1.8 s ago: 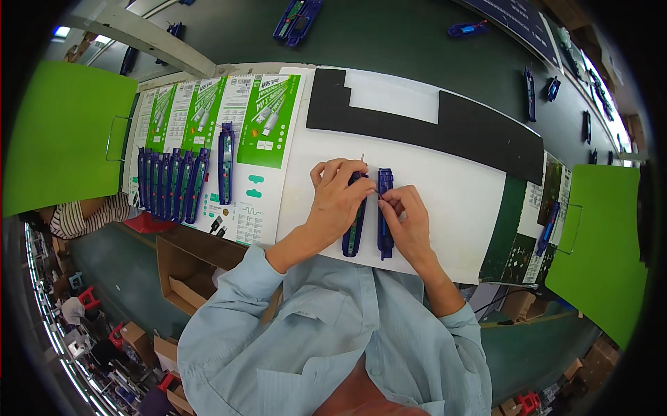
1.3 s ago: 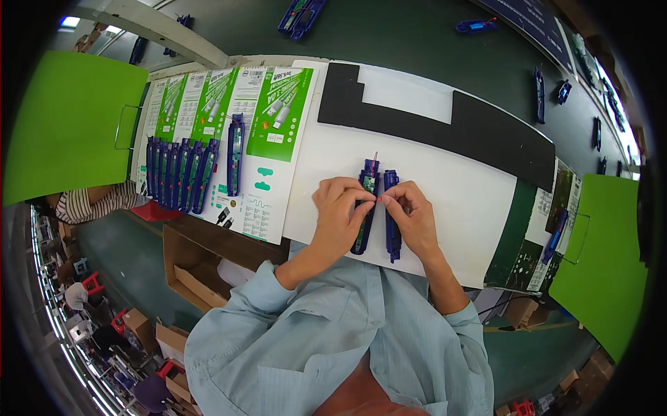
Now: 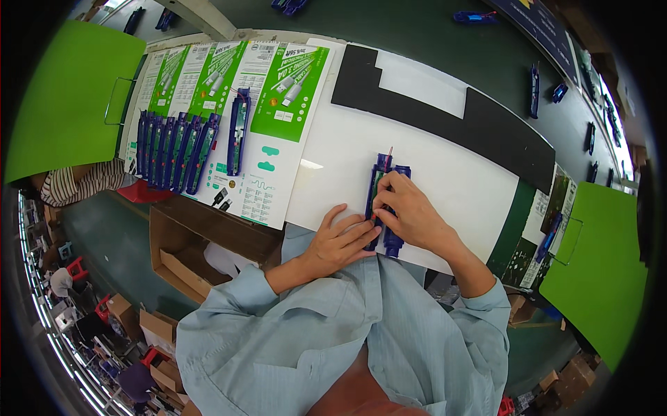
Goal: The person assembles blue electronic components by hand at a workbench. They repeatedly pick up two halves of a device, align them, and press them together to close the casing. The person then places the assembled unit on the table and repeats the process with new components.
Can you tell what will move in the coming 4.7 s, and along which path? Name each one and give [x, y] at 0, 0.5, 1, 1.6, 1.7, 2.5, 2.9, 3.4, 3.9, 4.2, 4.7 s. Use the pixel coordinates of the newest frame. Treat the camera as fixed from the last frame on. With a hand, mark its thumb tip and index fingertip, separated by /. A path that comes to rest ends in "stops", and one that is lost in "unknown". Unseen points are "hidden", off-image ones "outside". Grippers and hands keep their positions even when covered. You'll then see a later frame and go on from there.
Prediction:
blue casing half with circuit board: [375, 200] [373, 202] [423, 173] outside stops
blue casing half with battery: [397, 213] [396, 219] [451, 198] outside stops
blue casing half with circuit board: [534, 90] [534, 90] [534, 90] [534, 90] [534, 90] [503, 61] [417, 112] [374, 157] [371, 171] stops
blue casing half with battery: [474, 18] [474, 18] [474, 18] [474, 18] outside [515, 59] [439, 107] [396, 181] stops
small black foam strip: hidden hidden hidden hidden hidden hidden hidden hidden hidden [379, 79] [398, 195]
left hand: [369, 255]/[379, 230] [368, 253]/[377, 230] [370, 229]/[382, 212] [414, 124]/[425, 105] [418, 174]/[427, 158] [412, 163]/[418, 154] [393, 149]/[381, 119] [372, 184]/[371, 151] [380, 108]/[376, 86] [377, 109]/[374, 88] [379, 236]/[395, 224]
right hand: [380, 213]/[382, 210] [378, 216]/[378, 209] [401, 214]/[412, 172] [426, 0]/outside [428, 5]/outside [499, 73]/[502, 57] [428, 134]/[429, 111] [392, 198]/[398, 175] [380, 78]/[382, 69] [385, 80]/[389, 75] [402, 189]/[403, 184]

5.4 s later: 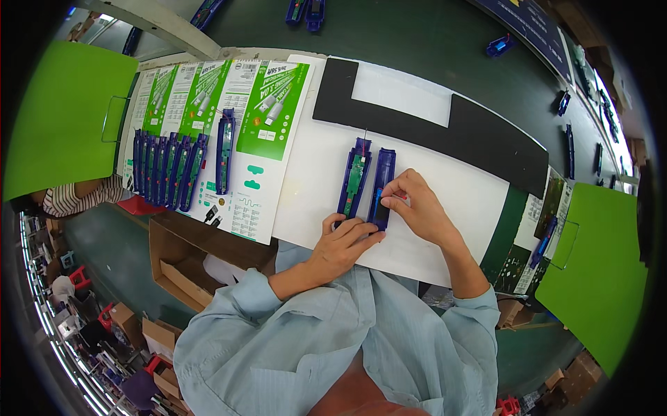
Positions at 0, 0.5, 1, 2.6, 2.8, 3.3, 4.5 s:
blue casing half with circuit board: [354, 181] [354, 182] [355, 183] [346, 189] [344, 189] [338, 187] [379, 138]
blue casing half with battery: [381, 191] [382, 195] [378, 198] [360, 204] [355, 204] [349, 202] [407, 161]
left hand: [365, 244]/[380, 235] [358, 245]/[372, 238] [360, 194]/[368, 187] [350, 212]/[354, 203] [352, 228]/[353, 214] [353, 245]/[356, 227] [346, 212]/[357, 201]
right hand: [384, 201]/[386, 195] [389, 204]/[386, 190] [373, 196]/[375, 193] [361, 203]/[360, 197] [362, 204]/[363, 201] [362, 203]/[364, 201] [387, 187]/[387, 147]

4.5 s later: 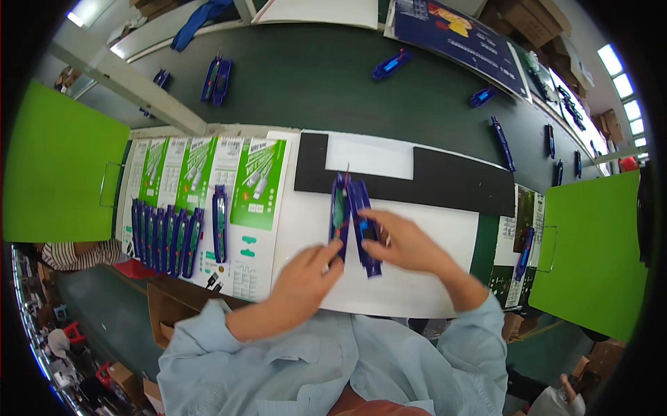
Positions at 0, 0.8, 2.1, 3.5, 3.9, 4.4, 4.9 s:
blue casing half with circuit board: [340, 217] [253, 110] stops
blue casing half with battery: [365, 228] [259, 122] stops
blue casing half with circuit board: [220, 224] [220, 224] [220, 224] [326, 259] [327, 258] [325, 255] [325, 263]
blue casing half with battery: [391, 66] [391, 66] [350, 255] [351, 253] [350, 253] [350, 259] [347, 267]
small black foam strip: hidden hidden [316, 145] [350, 272] [349, 269] hidden hidden
left hand: [330, 270]/[338, 259] [357, 259]/[360, 245] [323, 197]/[321, 167] [339, 302]/[351, 289] [337, 300]/[350, 288] [335, 274]/[338, 259] [331, 255]/[329, 251]
right hand: [362, 242]/[357, 207] [373, 78]/[375, 71] [317, 141]/[323, 135] [353, 263]/[357, 259] [360, 250]/[365, 246] [347, 251]/[351, 246] [341, 257]/[342, 250]

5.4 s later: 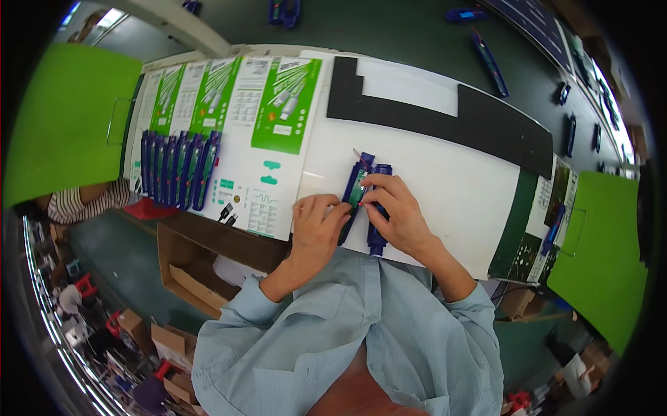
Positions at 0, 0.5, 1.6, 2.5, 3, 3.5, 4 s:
blue casing half with circuit board: [354, 196] [350, 198] [338, 202] [358, 172] outside stops
blue casing half with battery: [378, 210] [359, 219] [343, 227] [391, 193] outside stops
blue casing half with circuit board: [490, 64] [490, 64] [490, 64] [490, 64] [490, 64] [437, 45] [391, 193]
blue casing half with battery: [466, 15] [466, 15] [466, 15] [466, 15] outside outside [419, 190]
left hand: [347, 216]/[349, 205] [350, 230]/[354, 216] [360, 252]/[361, 231] [354, 233]/[361, 213] [393, 46]/[395, 35] [431, 81]/[437, 66] [358, 216]/[376, 191]
right hand: [369, 204]/[369, 200] [366, 208]/[368, 204] [366, 210]/[367, 210] [384, 210]/[388, 171] [392, 1]/outside [426, 27]/[428, 5] [504, 163]/[515, 150]

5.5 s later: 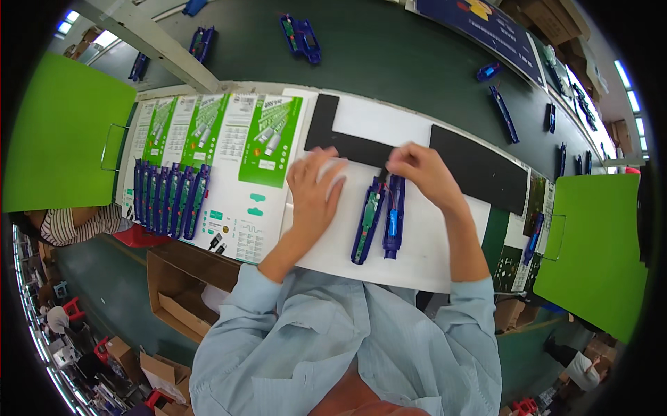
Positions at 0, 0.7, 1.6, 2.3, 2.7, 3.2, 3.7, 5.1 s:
blue casing half with battery: [394, 216] [395, 212] [390, 232] [388, 235] [382, 239] stops
small black foam strip: [384, 175] [394, 230] hidden hidden hidden hidden hidden hidden
left hand: [346, 189]/[349, 169] [378, 266]/[395, 255] [368, 212]/[376, 204] [372, 226]/[370, 221] [356, 242]/[358, 230] [361, 247]/[363, 235] [361, 267]/[369, 249] [362, 268]/[369, 250]
right hand: [388, 166]/[391, 163] [397, 219]/[401, 218] [385, 218]/[391, 215] [380, 221]/[380, 218] [373, 227]/[374, 222] [369, 229]/[369, 224] [369, 227]/[371, 226] [370, 232]/[371, 231]

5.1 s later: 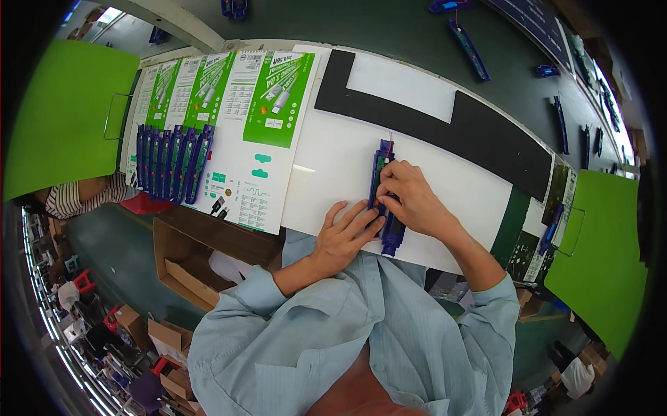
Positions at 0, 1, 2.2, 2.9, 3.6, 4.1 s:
blue casing half with circuit board: [379, 186] [378, 187] [377, 183] outside stops
blue casing half with battery: [396, 212] [401, 214] [395, 212] outside stops
blue casing half with circuit board: [469, 50] [469, 50] [469, 50] [421, 19] [355, 188] [360, 186]
blue casing half with battery: [448, 5] [448, 5] [448, 5] outside [381, 209] [383, 205]
left hand: [373, 238]/[381, 220] [372, 236]/[380, 217] [363, 238]/[370, 222] [427, 63]/[428, 48] [334, 216]/[353, 204] [349, 117]/[346, 77]
right hand: [383, 200]/[385, 199] [392, 200]/[389, 191] [391, 242]/[400, 198] outside [407, 202]/[387, 190] [356, 62]/[352, 48]

